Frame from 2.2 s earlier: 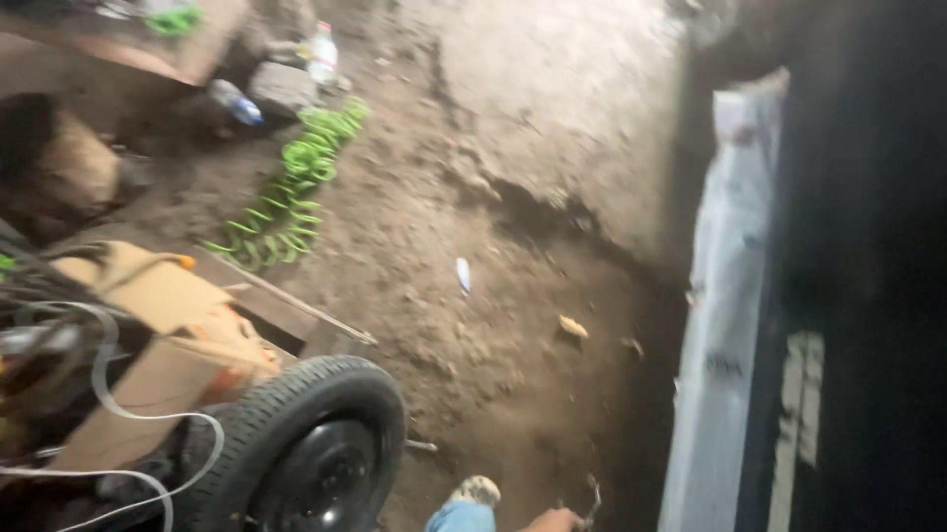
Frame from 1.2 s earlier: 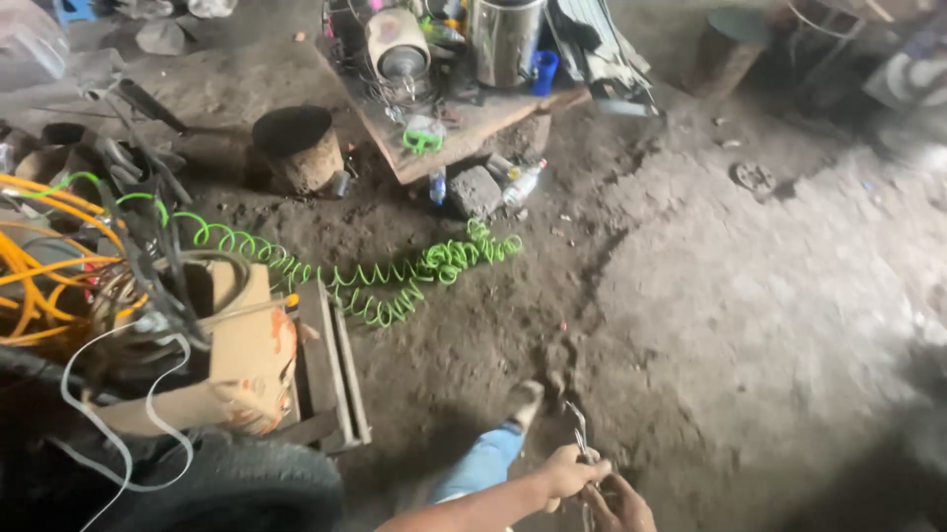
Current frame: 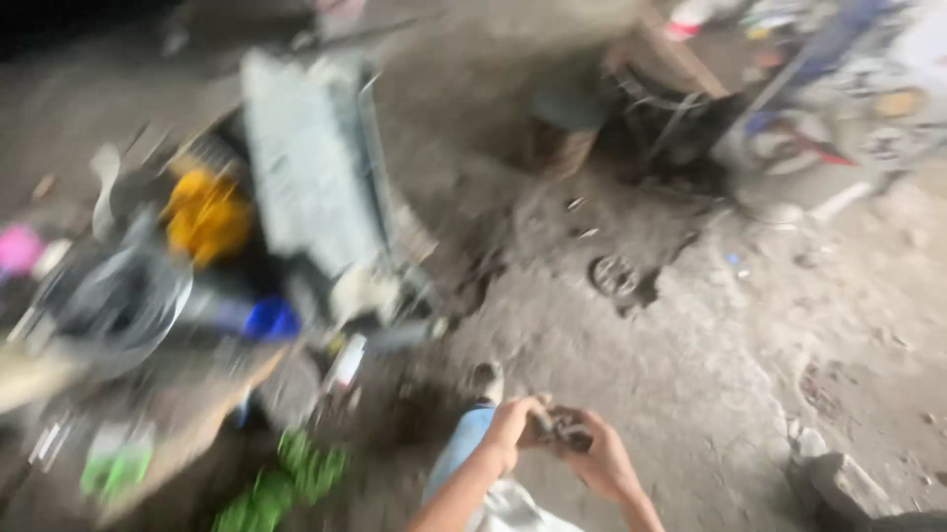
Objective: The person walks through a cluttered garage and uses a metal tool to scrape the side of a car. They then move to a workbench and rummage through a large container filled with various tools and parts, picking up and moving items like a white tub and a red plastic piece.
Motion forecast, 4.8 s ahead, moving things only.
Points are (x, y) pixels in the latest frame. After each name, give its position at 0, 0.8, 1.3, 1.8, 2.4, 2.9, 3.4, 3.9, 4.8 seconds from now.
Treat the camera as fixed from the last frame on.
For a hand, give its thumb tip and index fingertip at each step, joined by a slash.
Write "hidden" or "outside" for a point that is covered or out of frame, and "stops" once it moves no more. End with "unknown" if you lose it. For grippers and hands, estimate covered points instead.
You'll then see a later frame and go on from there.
forked metal pry tool: (559, 429) (614, 128) (583, 8) outside outside outside outside outside outside
short yellow-handled tool: hidden (588, 114) (539, 14) outside outside outside outside (685, 13) (685, 15)
left hand: (539, 409)/(548, 404) (601, 116)/(600, 123) (550, 11)/(550, 22) outside outside outside outside outside outside
right hand: (554, 450)/(557, 417) (604, 141)/(608, 147) (573, 15)/(573, 26) outside outside outside outside (689, 8)/(687, 20) (682, 7)/(685, 23)

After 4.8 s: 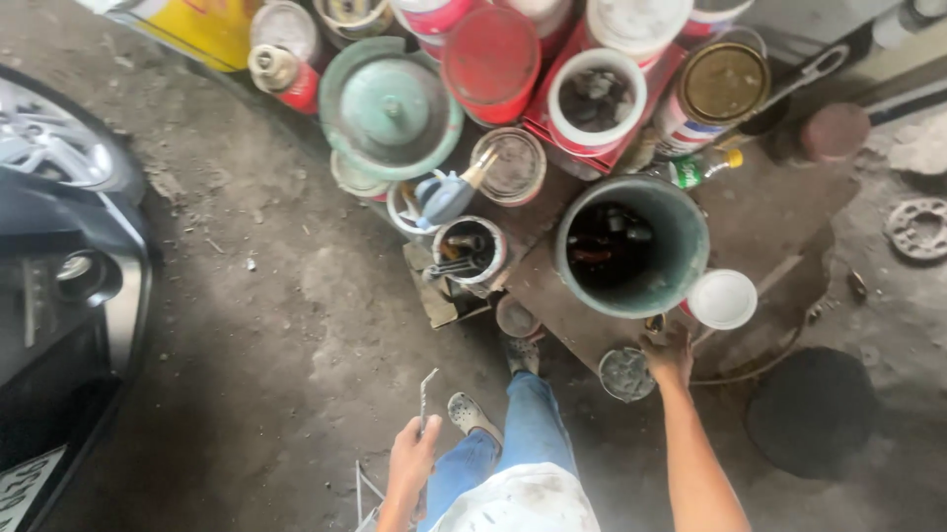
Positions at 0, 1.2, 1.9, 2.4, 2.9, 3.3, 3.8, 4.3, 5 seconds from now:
forked metal pry tool: (422, 417) (411, 433) (423, 421) (423, 425) (428, 413) (411, 410) (328, 364) (276, 346) (252, 343)
left hand: (435, 418)/(438, 433) (425, 438)/(426, 455) (436, 426)/(440, 435) (436, 432)/(438, 449) (440, 417)/(440, 431) (424, 413)/(425, 424) (334, 375)/(335, 377) (288, 355)/(285, 356) (261, 351)/(262, 354)
right hand: (640, 335)/(675, 319) (612, 250)/(601, 227) (627, 245)/(620, 233) (628, 254)/(624, 252) (650, 286)/(642, 287) (609, 277)/(599, 257) (589, 266)/(597, 260) (594, 307)/(602, 302) (591, 271)/(601, 265)

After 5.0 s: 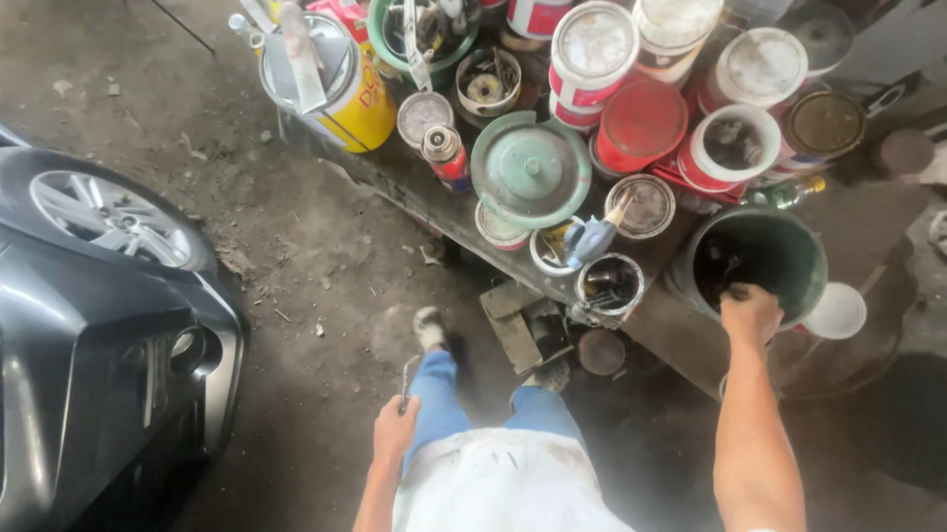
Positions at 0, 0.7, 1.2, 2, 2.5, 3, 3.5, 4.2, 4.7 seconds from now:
forked metal pry tool: (404, 393) (369, 299) (369, 229) (304, 45) (300, 19) (300, 19) (302, 21) (299, 18) (278, 14)
small yellow disc: (485, 87) (485, 87) (485, 87) (479, 97) (517, 88) (518, 101) (509, 74) (478, 88) (478, 88)
left hand: (417, 400)/(411, 404) (365, 309)/(369, 319) (352, 238)/(347, 256) (304, 62)/(303, 81) (312, 40)/(307, 52) (315, 44)/(311, 52) (316, 46)/(312, 53) (314, 44)/(310, 52) (306, 44)/(309, 53)
right hand: (725, 290)/(732, 284) (391, 323)/(394, 313) (382, 228)/(387, 223) (456, 90)/(489, 81) (505, 72)/(518, 82) (513, 86)/(528, 91) (508, 60)/(519, 63) (490, 72)/(495, 69) (480, 47)/(486, 47)

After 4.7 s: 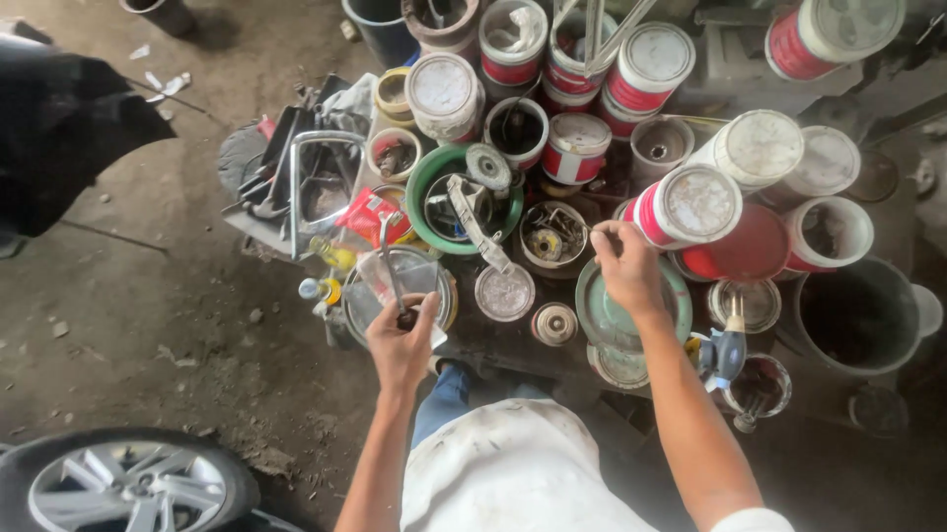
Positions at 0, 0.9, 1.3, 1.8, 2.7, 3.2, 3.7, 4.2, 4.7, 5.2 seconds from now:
forked metal pry tool: (394, 281) outside outside outside outside outside outside outside outside outside
left hand: (435, 300)/(433, 304) outside outside outside outside outside outside outside outside outside
right hand: (594, 235)/(597, 231) outside outside outside outside outside outside outside outside outside

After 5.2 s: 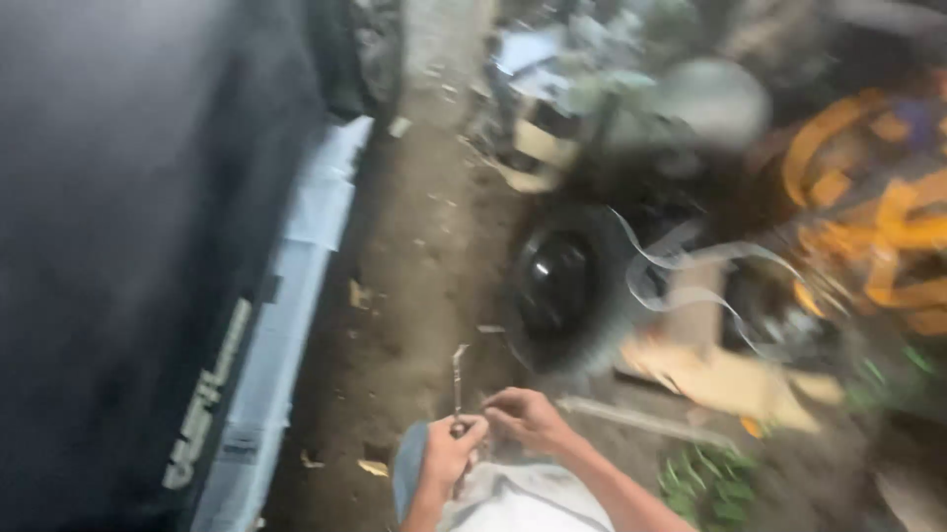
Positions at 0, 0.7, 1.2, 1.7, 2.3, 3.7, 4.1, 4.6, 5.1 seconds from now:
forked metal pry tool: (457, 402) (375, 101) (336, 23) (333, 51) (325, 45) (335, 52) stops
thin metal pin: hidden (404, 123) (371, 81) (349, 53) stops
left hand: (485, 418)/(485, 420) (394, 108)/(395, 112) (343, 15)/(342, 21) (336, 41)/(334, 44) (336, 45)/(339, 50) (341, 59)/(342, 60) stops
right hand: (490, 407)/(488, 405) (407, 126)/(405, 131) (405, 36)/(404, 40) (353, 50)/(350, 52) (352, 51)/(349, 53) (358, 43)/(356, 47) (357, 48)/(354, 46) (355, 50)/(353, 42) (354, 48)/(347, 50)

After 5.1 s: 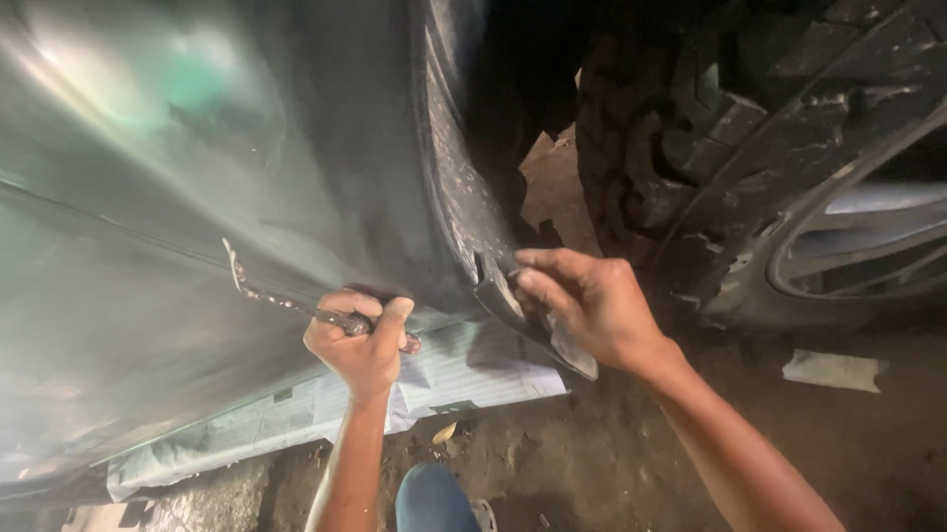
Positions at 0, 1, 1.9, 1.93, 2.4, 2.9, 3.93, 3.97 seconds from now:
forked metal pry tool: (308, 309) (313, 298) (316, 290) (315, 290) (301, 304) (292, 311) stops
thin metal pin: (513, 272) hidden hidden hidden hidden (541, 291) stops
left hand: (402, 300)/(375, 311) (407, 288)/(378, 313) (410, 282)/(379, 307) (411, 282)/(380, 308) (400, 293)/(368, 310) stops
right hand: (526, 281)/(521, 264) (509, 276)/(524, 297) (520, 278)/(514, 264) (520, 278)/(515, 265) (539, 271)/(538, 259) (578, 274)/(570, 263) (562, 273)/(555, 259) (562, 272)/(555, 259)

